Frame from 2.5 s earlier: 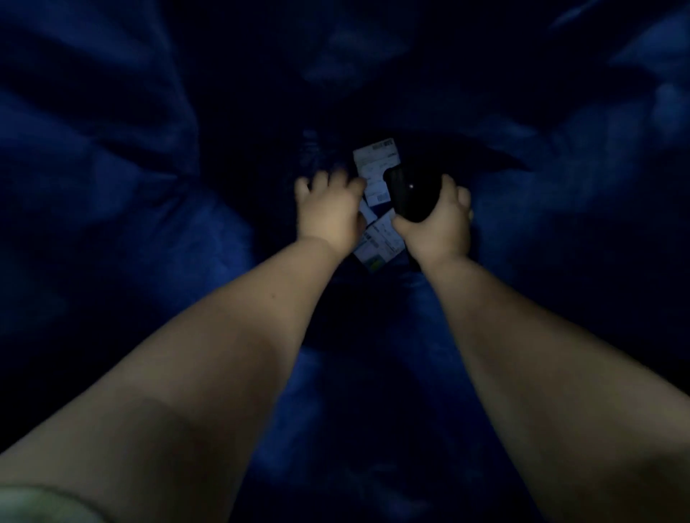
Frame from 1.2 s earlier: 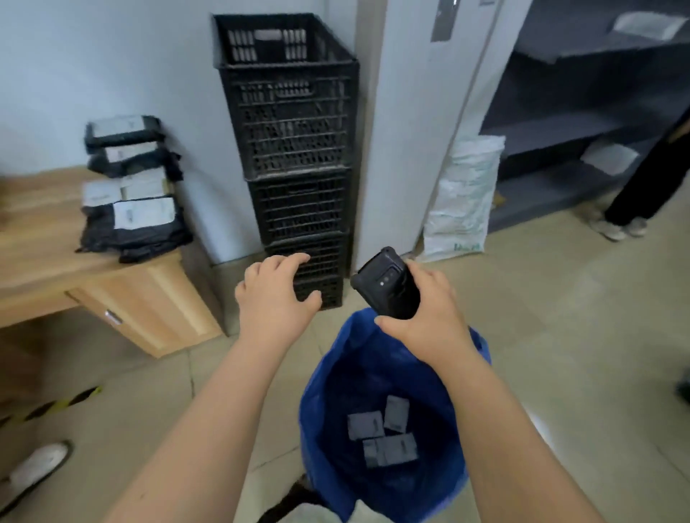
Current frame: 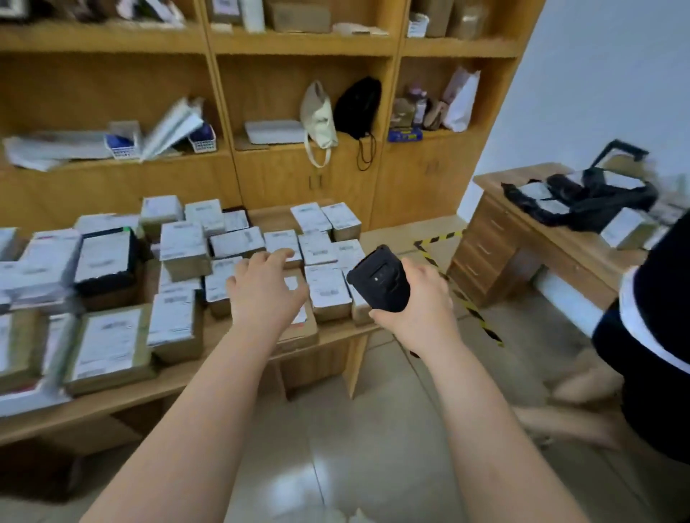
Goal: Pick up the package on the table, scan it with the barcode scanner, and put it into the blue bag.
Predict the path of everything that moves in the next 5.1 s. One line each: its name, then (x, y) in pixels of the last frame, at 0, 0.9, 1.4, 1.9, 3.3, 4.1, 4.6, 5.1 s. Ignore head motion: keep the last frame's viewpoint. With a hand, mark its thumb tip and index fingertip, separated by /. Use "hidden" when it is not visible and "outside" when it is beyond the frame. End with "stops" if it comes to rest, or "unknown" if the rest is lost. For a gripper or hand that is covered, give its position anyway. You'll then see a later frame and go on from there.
black handheld barcode scanner: (379, 280) (222, 221) (215, 213) (187, 209) (295, 220) outside outside outside
small cardboard box with white label: (184, 249) (174, 218) (176, 222) (127, 206) (254, 211) outside outside outside
left hand: (304, 279)/(288, 249) (194, 242)/(141, 226) (204, 241)/(153, 225) (132, 243)/(102, 204) (259, 239)/(249, 201) outside/(639, 481) outside outside
right hand: (371, 312)/(392, 272) (227, 240)/(224, 213) (212, 228)/(220, 210) (193, 223)/(191, 186) (278, 236)/(297, 224) outside outside outside

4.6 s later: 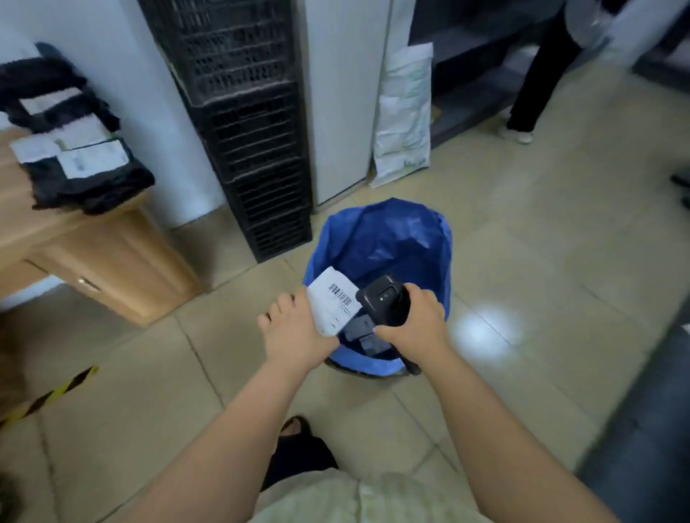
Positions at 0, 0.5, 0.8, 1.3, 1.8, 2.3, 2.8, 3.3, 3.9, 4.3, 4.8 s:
black handheld barcode scanner: (384, 302) (403, 256) (401, 271) (398, 306) (403, 319) (410, 326) (409, 273) (433, 216) (436, 144) (357, 186) outside
small cardboard box with white label: (332, 302) (363, 247) (356, 269) (359, 297) (371, 311) (384, 313) (383, 312) (383, 312) (383, 312) (383, 312) hidden
left hand: (337, 333)/(306, 293) (365, 266)/(342, 236) (365, 284)/(340, 262) (359, 306)/(348, 291) (364, 318)/(362, 303) (375, 318)/(378, 302) (380, 272)/(384, 257) (402, 211)/(404, 193) (391, 151)/(383, 120) (298, 213)/(262, 187) outside
right hand: (375, 330)/(398, 291) (389, 265)/(415, 252) (388, 275)/(410, 274) (387, 309)/(405, 310) (393, 324)/(407, 324) (401, 330)/(418, 328) (397, 276)/(420, 275) (418, 224)/(450, 212) (427, 165)/(447, 137) (366, 214)/(361, 157) outside/(41, 500)

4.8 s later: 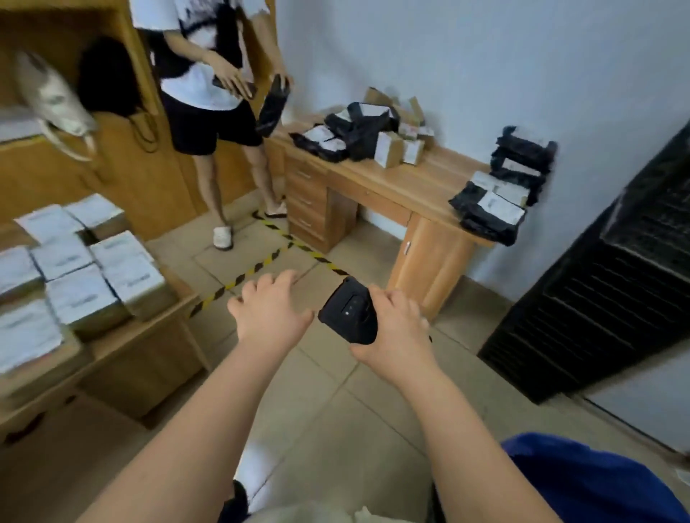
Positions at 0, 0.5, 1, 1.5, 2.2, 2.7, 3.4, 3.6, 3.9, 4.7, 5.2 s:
black handheld barcode scanner: (349, 312) (55, 273) outside outside outside outside outside outside (5, 261) (357, 347) (584, 519)
small cardboard box with white label: hidden outside outside outside outside outside outside outside outside (298, 297) (536, 433)
left hand: (313, 303)/(294, 267) outside outside outside outside outside outside outside outside (285, 323)/(287, 285) (520, 458)/(532, 409)
right hand: (351, 342)/(365, 287) (52, 302)/(65, 252) outside outside outside outside outside outside outside/(22, 253) (338, 365)/(387, 337) (550, 521)/outside

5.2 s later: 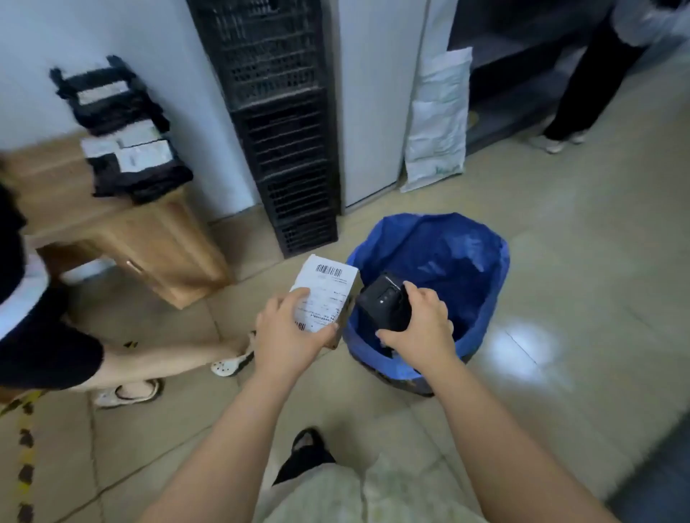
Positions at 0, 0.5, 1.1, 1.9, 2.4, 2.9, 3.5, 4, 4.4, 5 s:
black handheld barcode scanner: (384, 304) (450, 246) (418, 310) (403, 328) (432, 291) (456, 210) (457, 131) (313, 205) (71, 419) hidden
small cardboard box with white label: (325, 297) (404, 238) (386, 295) (378, 310) (375, 312) (375, 312) (375, 312) (375, 312) hidden hidden
left hand: (333, 324)/(308, 287) (401, 260)/(394, 231) (392, 309)/(379, 292) (384, 329)/(382, 311) (413, 289)/(414, 279) (429, 206)/(434, 192) (409, 139)/(405, 113) (268, 232)/(236, 211) outside unknown
right hand: (376, 330)/(404, 281) (437, 259)/(473, 239) (405, 312)/(427, 312) (395, 335)/(411, 326) (419, 295)/(445, 292) (441, 220)/(477, 206) (451, 155)/(468, 121) (326, 232)/(314, 171) (108, 457)/(62, 371) unknown

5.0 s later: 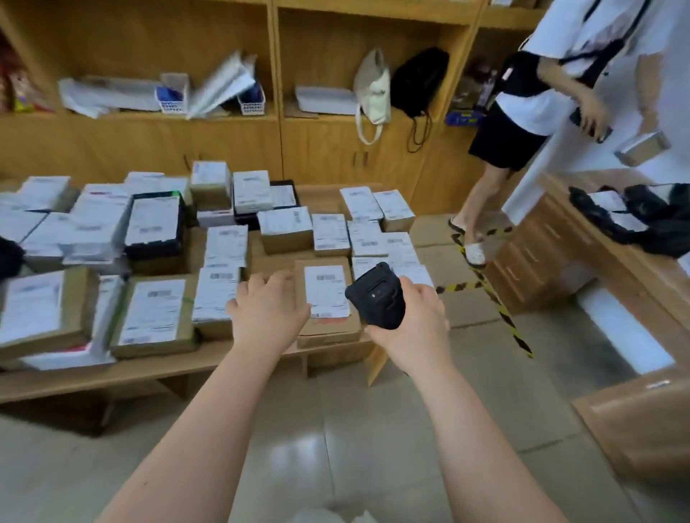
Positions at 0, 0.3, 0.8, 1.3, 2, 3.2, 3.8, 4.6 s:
black handheld barcode scanner: (376, 297) (310, 278) (264, 274) (265, 262) (236, 243) (336, 263) outside outside
brown cardboard box with white label: (216, 299) (216, 299) (216, 299) (221, 291) (168, 257) (297, 228) (558, 421) outside
left hand: (308, 301)/(287, 270) (252, 294)/(218, 272) (241, 302)/(184, 297) (239, 295)/(189, 298) (180, 278)/(135, 243) (293, 249)/(267, 213) (546, 465)/(538, 381) outside
right hand: (368, 326)/(393, 284) (304, 303)/(316, 268) (270, 293)/(272, 263) (270, 280)/(272, 246) (247, 259)/(234, 216) (318, 282)/(351, 259) outside unknown

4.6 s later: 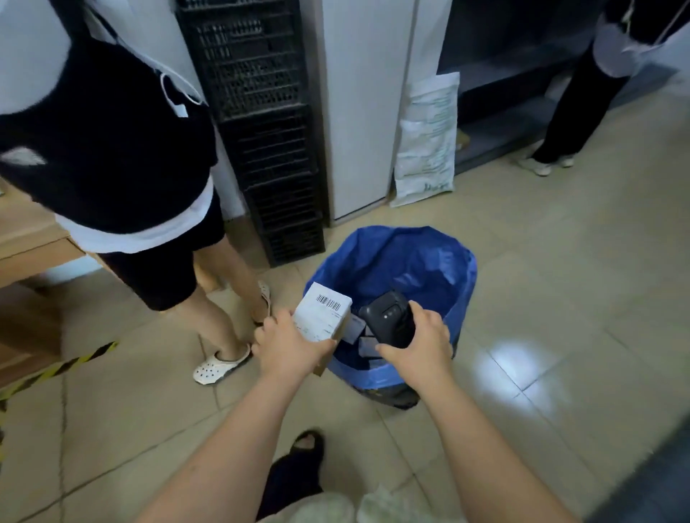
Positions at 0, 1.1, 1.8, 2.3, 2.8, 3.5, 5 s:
black handheld barcode scanner: (388, 320) (398, 331) (411, 342) (420, 349) (422, 348) (413, 353) (445, 243)
brown cardboard box with white label: (322, 317) (363, 324) (373, 351) (390, 342) (395, 344) (386, 351) (381, 353)
left hand: (336, 339)/(292, 313) (360, 340)/(350, 323) (357, 356)/(365, 340) (376, 345)/(393, 332) (380, 342)/(398, 335) (375, 347)/(392, 339) (418, 232)/(425, 214)
right hand: (377, 343)/(409, 301) (385, 334)/(404, 335) unknown

